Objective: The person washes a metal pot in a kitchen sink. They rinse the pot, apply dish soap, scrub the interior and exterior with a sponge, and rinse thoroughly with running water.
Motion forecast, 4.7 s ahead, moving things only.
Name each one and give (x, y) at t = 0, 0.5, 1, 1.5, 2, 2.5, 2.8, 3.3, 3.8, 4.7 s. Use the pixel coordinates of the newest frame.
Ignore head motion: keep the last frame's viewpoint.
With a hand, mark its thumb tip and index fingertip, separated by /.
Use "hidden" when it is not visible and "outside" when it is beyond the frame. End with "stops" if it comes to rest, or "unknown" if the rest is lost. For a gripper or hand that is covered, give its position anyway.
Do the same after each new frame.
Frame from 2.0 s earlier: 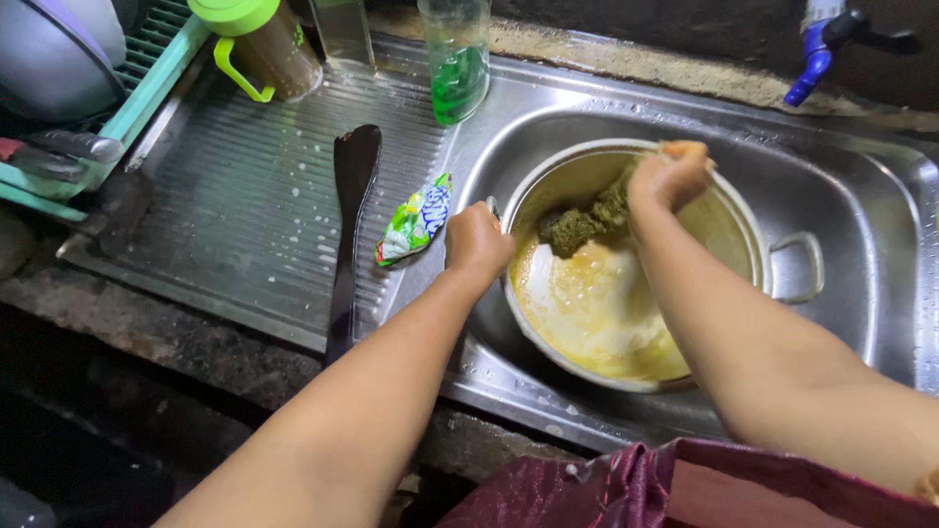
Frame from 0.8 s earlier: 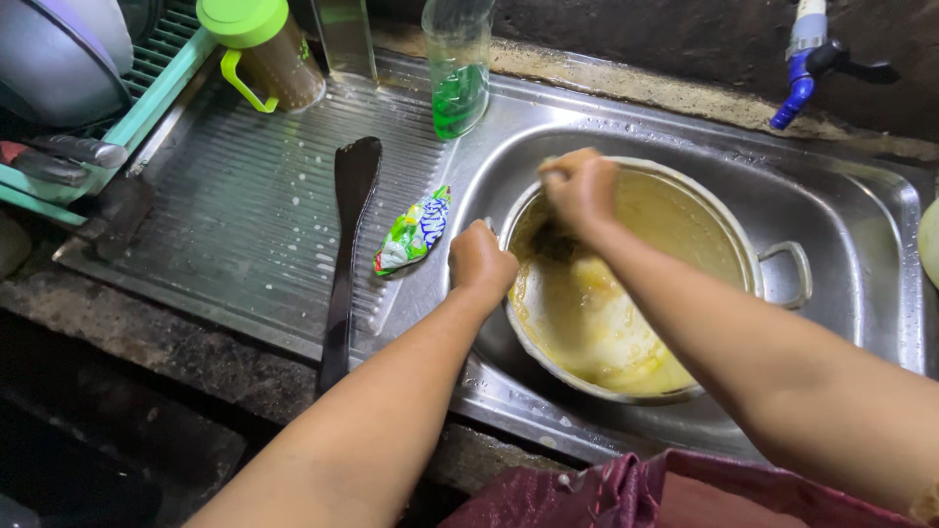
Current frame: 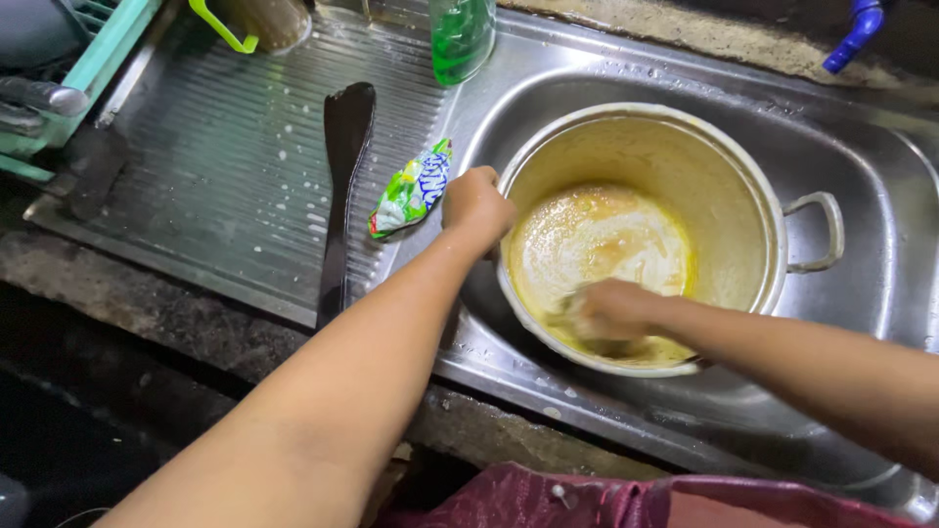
metal pot with two handles: (641, 239) (643, 232) (644, 231) (644, 236) (643, 239) (645, 226) (646, 230) (645, 231) (653, 237) (660, 248)
greenish scrubbing sponge: (587, 317) (565, 281) (577, 235) (619, 237) (585, 270) (550, 270) (583, 251) (538, 268) (545, 273) (693, 262)
left hand: (506, 203)/(503, 190) (506, 198)/(504, 188) (505, 201)/(500, 186) (509, 201)/(503, 188) (514, 199)/(506, 187) (511, 199)/(504, 185) (511, 199)/(505, 184) (512, 198)/(504, 186) (520, 195)/(514, 181) (532, 203)/(526, 188)
right hand: (584, 324)/(584, 328) (564, 287)/(560, 292) (586, 214)/(566, 211) (612, 229)/(608, 232) (590, 254)/(595, 244) (554, 269)/(546, 261) (586, 233)/(587, 238) (535, 280)/(537, 276) (537, 270)/(540, 267) (680, 240)/(685, 232)

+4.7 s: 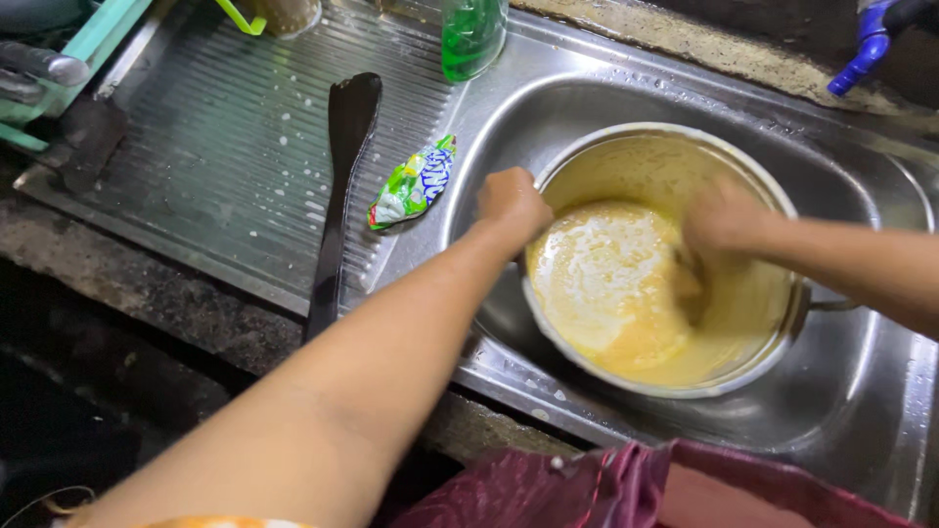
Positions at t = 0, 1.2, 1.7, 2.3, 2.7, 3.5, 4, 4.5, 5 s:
metal pot with two handles: (663, 260) (673, 267) (683, 265) (689, 261) (694, 263) (689, 269) (708, 256) (670, 279) (648, 240)
greenish scrubbing sponge: (691, 276) (585, 316) (644, 352) (642, 341) (613, 338) (594, 323) (933, 227) outside (677, 150)
left hand: (538, 208)/(532, 193) (553, 211)/(547, 201) (559, 217)/(552, 208) (565, 220)/(557, 211) (568, 221)/(561, 211) (560, 221)/(553, 214) (640, 349)/(634, 330) (665, 229)/(686, 216) (635, 116)/(625, 137)
right hand: (680, 253)/(685, 245) (579, 329)/(581, 314) (642, 342)/(649, 330) (644, 333)/(673, 312) (592, 324)/(604, 333) (567, 310)/(561, 316) outside/(931, 171) outside (650, 172)/(669, 112)

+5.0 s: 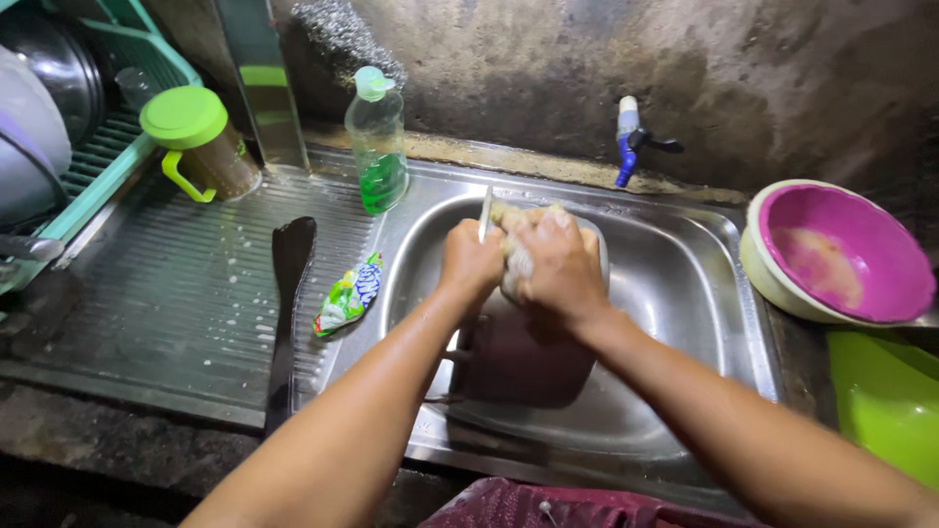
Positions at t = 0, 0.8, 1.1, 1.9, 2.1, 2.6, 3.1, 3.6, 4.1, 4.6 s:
metal pot with two handles: (528, 312) (515, 306) (508, 308) (504, 313) (513, 306) (533, 305) (550, 292) (550, 299) stops
greenish scrubbing sponge: (524, 246) (553, 235) (542, 235) (498, 227) (582, 247) (581, 235) (621, 258) (617, 285) (586, 283) (606, 280)
left hand: (498, 229)/(497, 243) (497, 240)/(494, 239) (492, 237)/(495, 237) (489, 247)/(484, 251) (492, 251)/(481, 257) (495, 261)/(480, 262) (528, 228)/(514, 242) (531, 230)/(516, 243) stops
right hand: (512, 262)/(512, 224) (548, 215)/(555, 204) (534, 228)/(547, 205) (500, 235)/(504, 215) (579, 220)/(583, 232) (563, 199)/(574, 206) (616, 252)/(624, 234) (597, 257)/(599, 241) (589, 279)/(594, 256) (603, 270)/(603, 258)

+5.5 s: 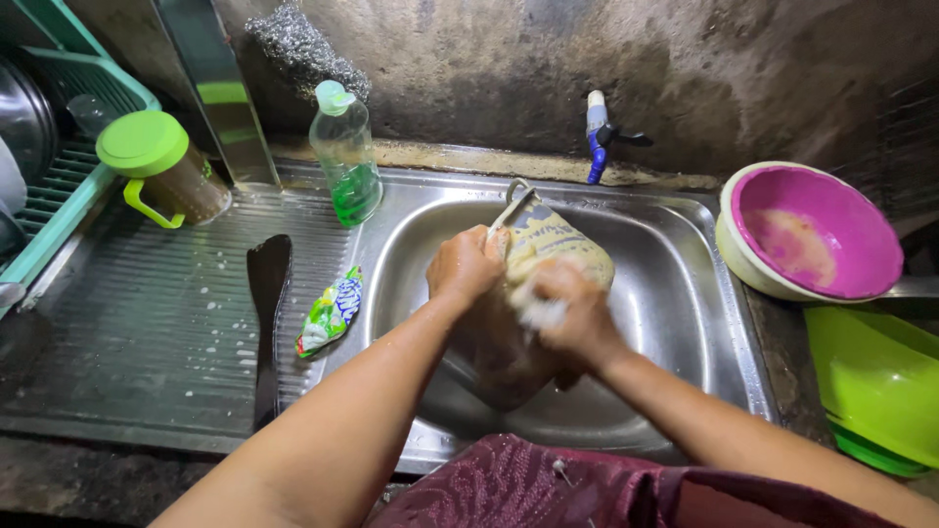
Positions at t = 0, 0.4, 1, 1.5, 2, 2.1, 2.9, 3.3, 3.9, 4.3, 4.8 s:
greenish scrubbing sponge: (540, 301) (525, 305) (550, 314) (561, 283) (559, 277) (562, 274) (535, 195) (494, 215) (556, 230) (542, 246) (566, 253)
left hand: (499, 233)/(487, 248) (497, 236)/(484, 254) (494, 237)/(481, 255) (495, 236)/(482, 254) (495, 236)/(481, 254) (495, 235)/(481, 253) (479, 253)/(469, 262) (486, 253)/(474, 259) (489, 255)/(475, 266) stops
right hand: (531, 301)/(538, 287) (514, 332)/(520, 317) (527, 335)/(535, 317) (567, 295)/(571, 272) (559, 272)/(572, 251) (556, 277)/(567, 252) (515, 186)/(509, 191) (477, 234)/(481, 229) (550, 229)/(561, 215) (531, 270)/(552, 229) (559, 265)/(574, 242)

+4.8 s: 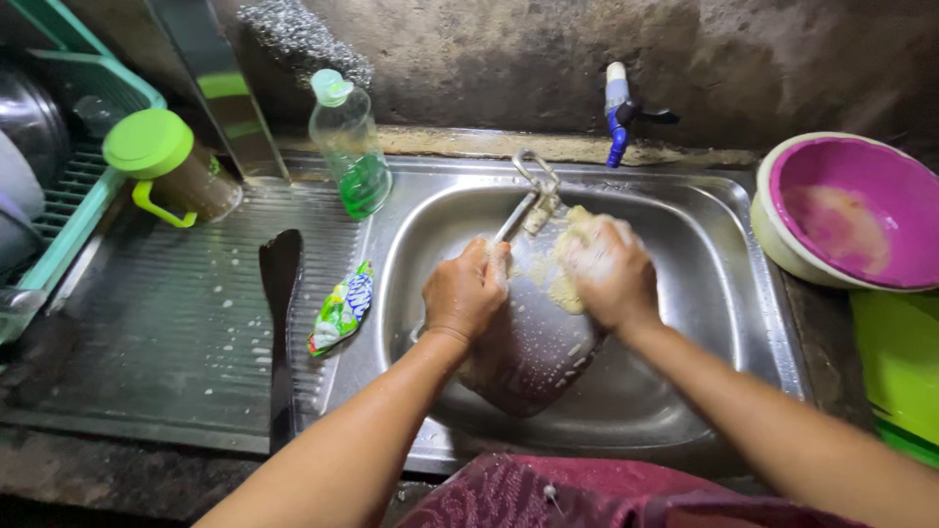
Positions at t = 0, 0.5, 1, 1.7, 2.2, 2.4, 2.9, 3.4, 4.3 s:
metal pot with two handles: (536, 309) (539, 319) (527, 327) (543, 328) (543, 331) (547, 333) (549, 308) (517, 332) (508, 328)
greenish scrubbing sponge: (585, 246) (571, 218) (563, 277) (597, 257) (581, 265) (626, 259) (631, 207) (549, 273) (542, 211)
left hand: (501, 249)/(490, 263) (498, 276)/(484, 291) (531, 255)/(504, 261) (538, 255)/(506, 263) (539, 256)/(506, 263) (529, 255)/(504, 265) (485, 283)/(483, 300) (505, 233)/(484, 255) (493, 253)/(473, 265)
right hand: (578, 259)/(594, 234) (575, 214)/(585, 183) (567, 299)/(563, 279) (588, 256)/(583, 241) (581, 258)/(581, 245) (610, 224)/(600, 217) (647, 161)/(634, 165) (541, 287)/(540, 264) (543, 210)/(538, 197)

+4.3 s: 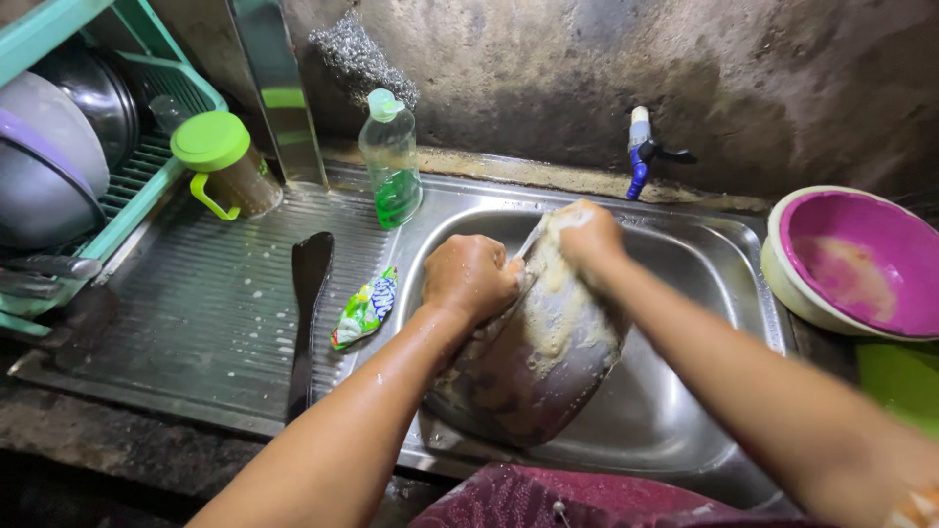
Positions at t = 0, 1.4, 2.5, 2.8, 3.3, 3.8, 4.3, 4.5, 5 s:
metal pot with two handles: (528, 334) (542, 338) (534, 338) (521, 339) (524, 330) (527, 334) (559, 324) stops
greenish scrubbing sponge: (566, 235) (574, 264) (545, 215) (560, 242) (580, 247) (566, 247) (596, 234) (621, 236) (652, 288)
left hand: (521, 263)/(501, 273) (527, 263)/(506, 277) (516, 271)/(495, 288) (507, 271)/(485, 288) (490, 279)/(461, 303) (498, 270)/(493, 269) (524, 274)/(509, 293) (535, 278)/(518, 305) (529, 266)/(519, 285)
right hand: (567, 234)/(564, 222) (552, 278)/(551, 260) (536, 220)/(551, 207) (556, 242)/(566, 226) (570, 247)/(567, 230) (555, 251)/(570, 224) (577, 236)/(587, 222) (610, 229)/(606, 223) (641, 267)/(630, 265)

